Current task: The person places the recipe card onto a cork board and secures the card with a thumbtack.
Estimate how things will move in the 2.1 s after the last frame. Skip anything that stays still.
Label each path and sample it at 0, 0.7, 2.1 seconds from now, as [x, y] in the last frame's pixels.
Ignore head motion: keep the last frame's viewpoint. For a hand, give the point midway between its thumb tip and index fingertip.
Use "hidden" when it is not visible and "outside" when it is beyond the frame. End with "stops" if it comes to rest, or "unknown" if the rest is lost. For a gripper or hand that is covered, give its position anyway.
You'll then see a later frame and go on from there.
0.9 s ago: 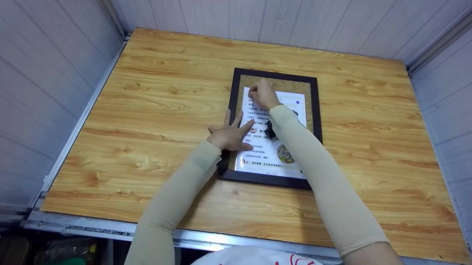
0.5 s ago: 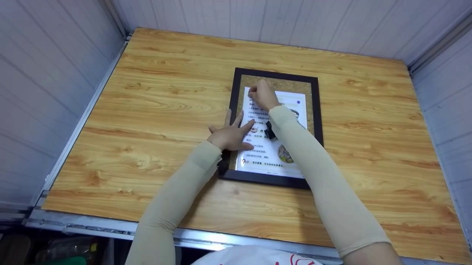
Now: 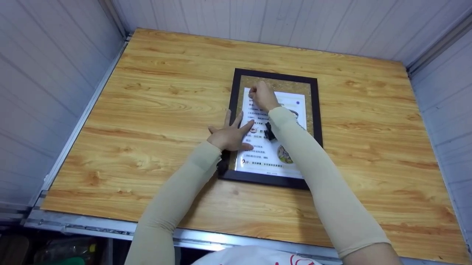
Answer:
right hand: [248, 93] [247, 96] [260, 111]

